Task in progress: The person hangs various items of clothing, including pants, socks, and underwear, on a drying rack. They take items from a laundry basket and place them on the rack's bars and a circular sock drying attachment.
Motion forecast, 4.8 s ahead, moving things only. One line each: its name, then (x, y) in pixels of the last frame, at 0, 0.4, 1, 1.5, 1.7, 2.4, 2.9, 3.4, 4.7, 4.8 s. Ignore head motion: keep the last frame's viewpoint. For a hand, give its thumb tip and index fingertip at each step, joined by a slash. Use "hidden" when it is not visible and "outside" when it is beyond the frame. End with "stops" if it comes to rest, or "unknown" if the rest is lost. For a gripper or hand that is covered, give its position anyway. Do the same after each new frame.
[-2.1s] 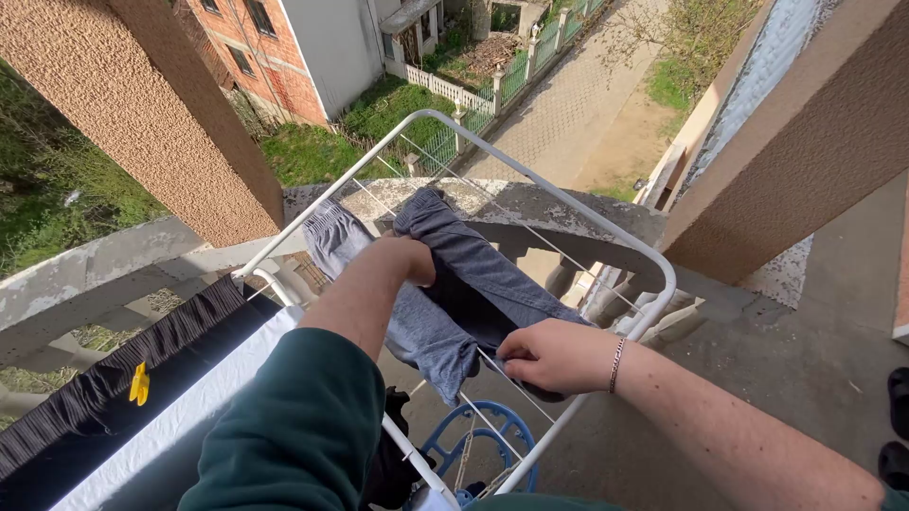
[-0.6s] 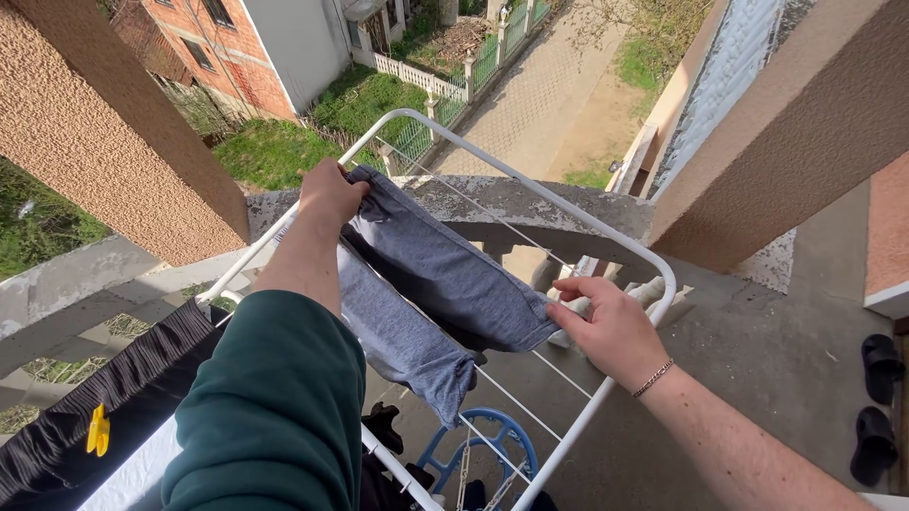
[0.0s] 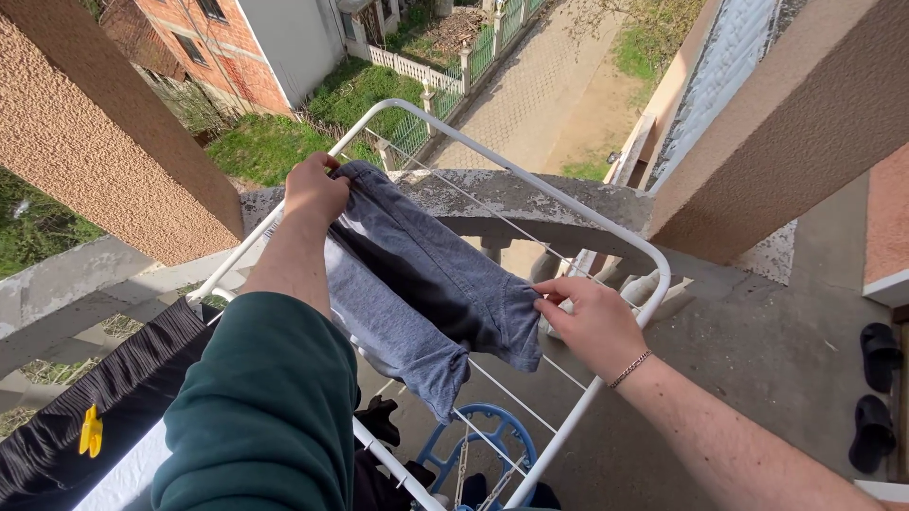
left hand: (350, 187)/(340, 174) (344, 170)/(333, 156) (382, 166)/(376, 162) (666, 237)/(657, 230) (887, 360)/(860, 344) outside outside outside outside outside
right hand: (540, 300)/(534, 289) (548, 301)/(548, 286) (591, 294)/(584, 285) (861, 442)/(876, 421) outside outside outside outside outside outside

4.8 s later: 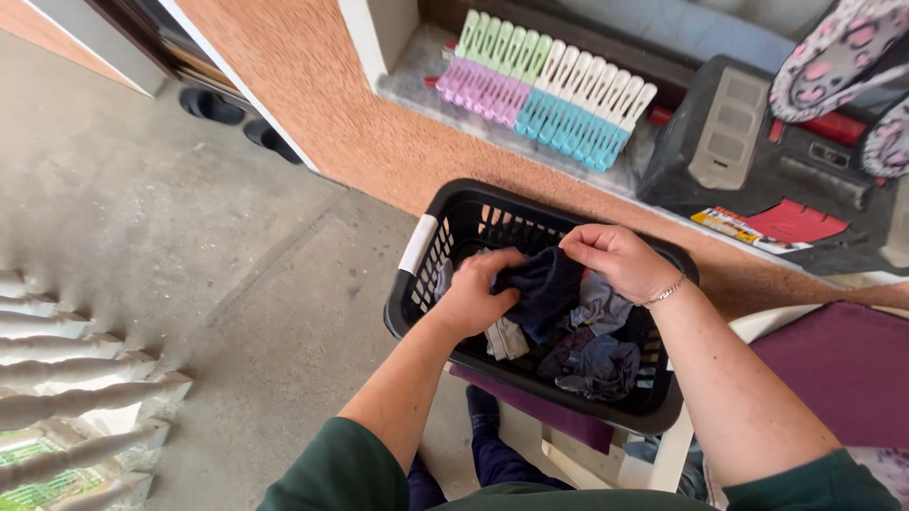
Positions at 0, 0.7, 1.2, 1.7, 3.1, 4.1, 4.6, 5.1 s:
dark navy garment: (543, 288) (329, 343) outside outside outside outside outside outside
left hand: (519, 291)/(526, 253) (157, 423)/(95, 402) unknown
right hand: (565, 244)/(557, 252) (277, 377)/(255, 313) outside/(135, 491) outside outside outside outside outside

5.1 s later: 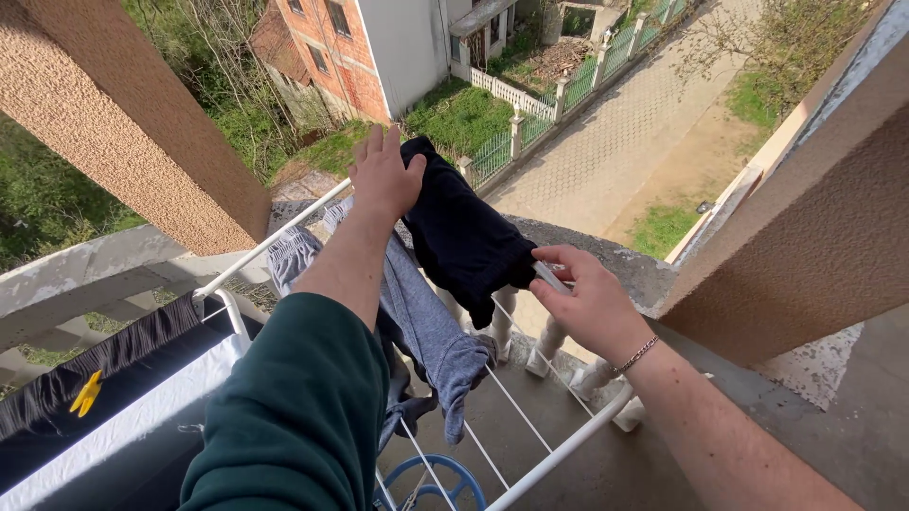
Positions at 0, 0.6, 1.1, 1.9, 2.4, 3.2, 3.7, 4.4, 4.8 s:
dark navy garment: (462, 234) (426, 249) (426, 249) hidden hidden hidden hidden hidden hidden
left hand: (423, 158)/(394, 129) (451, 413)/(447, 330) outside outside outside outside outside outside outside
right hand: (533, 287)/(535, 255) (656, 423)/(662, 397) outside unknown

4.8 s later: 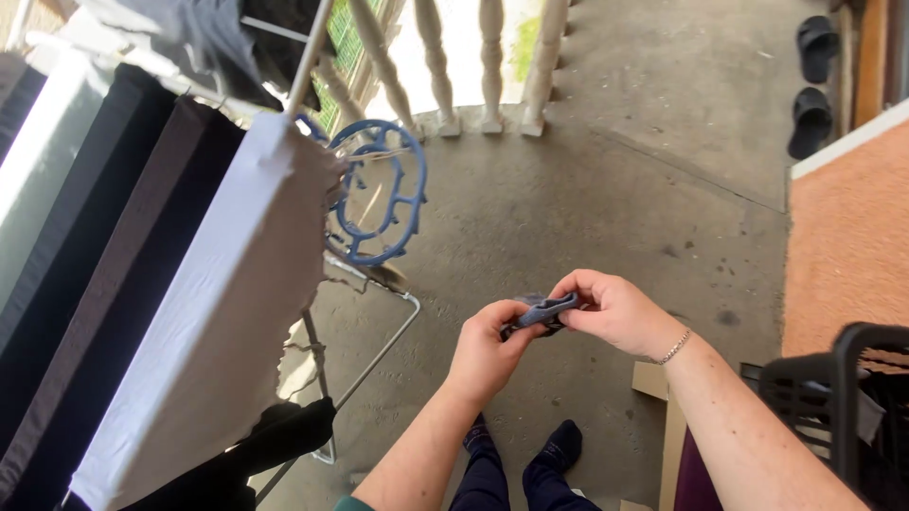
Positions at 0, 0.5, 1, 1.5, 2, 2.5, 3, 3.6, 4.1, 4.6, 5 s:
blue-grey patterned sock: (543, 312) (424, 310) (418, 310) (426, 305) (390, 253) stops
blue oval peg hanger: (375, 192) (375, 192) (370, 198) (359, 210) (369, 174) stops
left hand: (544, 328)/(536, 316) (405, 315)/(405, 309) (390, 307)/(387, 297) (403, 295)/(395, 288) (395, 309)/(384, 292) (532, 329)/(526, 324) (813, 467)/(836, 432) outside/(813, 485) outside/(814, 489) outside/(820, 491) outside/(863, 503)
right hand: (558, 320)/(551, 300) (393, 281)/(413, 246) (390, 273)/(393, 262) (394, 279)/(394, 268) (427, 284)/(425, 267) (672, 313)/(679, 293) outside outside outside outside outside

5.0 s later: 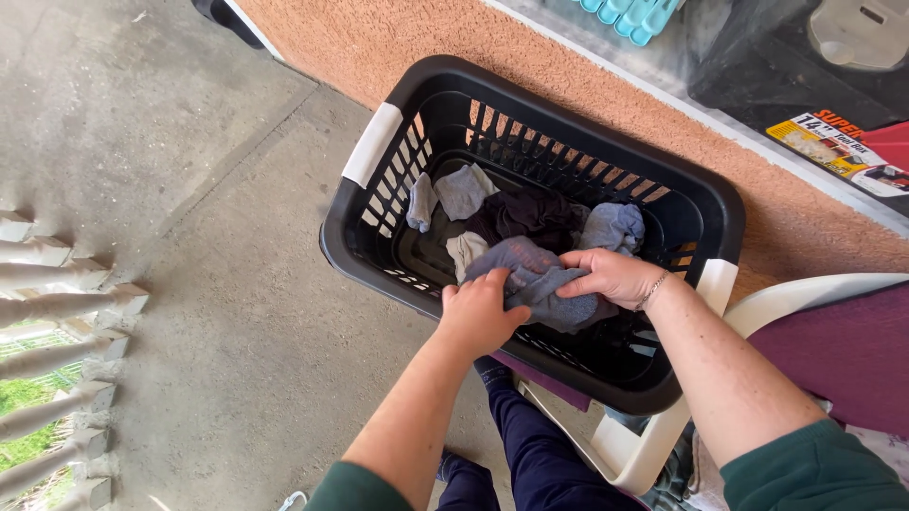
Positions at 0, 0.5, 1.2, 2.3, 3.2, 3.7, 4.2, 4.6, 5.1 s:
blue-grey patterned sock: (547, 294) (490, 241) (205, 506) outside outside outside outside stops
dark grey underwear: (518, 270) (516, 294) stops
left hand: (527, 311)/(506, 277) (477, 244)/(475, 241) outside outside outside outside outside (265, 507)/(261, 506) (439, 302)/(423, 296)
right hand: (551, 299)/(539, 279) (529, 224)/(526, 193) outside outside outside outside outside (238, 397)/(220, 386) (466, 214)/(466, 206)

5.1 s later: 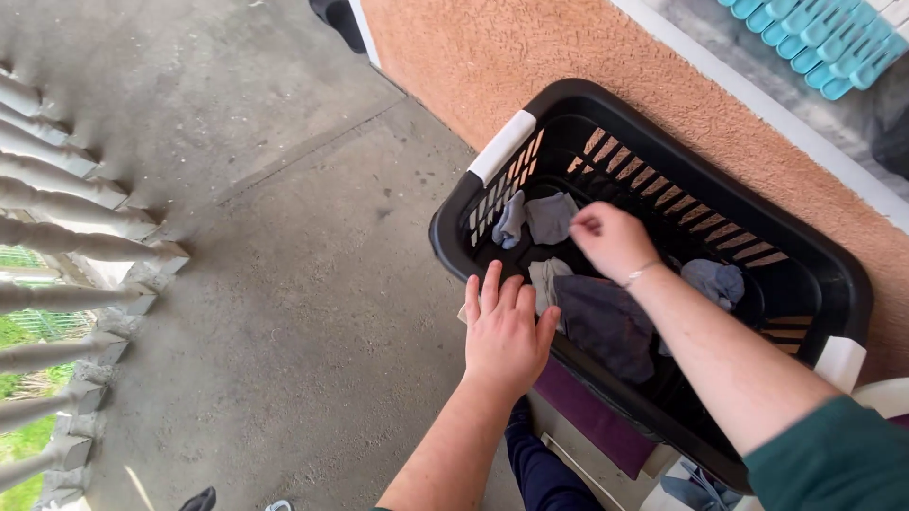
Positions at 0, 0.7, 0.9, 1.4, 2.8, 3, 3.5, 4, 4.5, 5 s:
small light grey-blue sock: (510, 220) (543, 228) (499, 275) (199, 462) outside outside outside outside outside hidden
left hand: (556, 307)/(532, 299) (540, 279)/(435, 224) (477, 276)/(453, 254) (243, 497)/(217, 479) outside outside outside outside (491, 319)/(454, 271) (507, 294)/(477, 262)
right hand: (573, 229)/(573, 221) (545, 195)/(544, 204) (476, 252)/(482, 247) (219, 445)/(215, 423) outside outside outside (108, 451)/(81, 420) (563, 218)/(566, 210) (538, 229)/(547, 223)

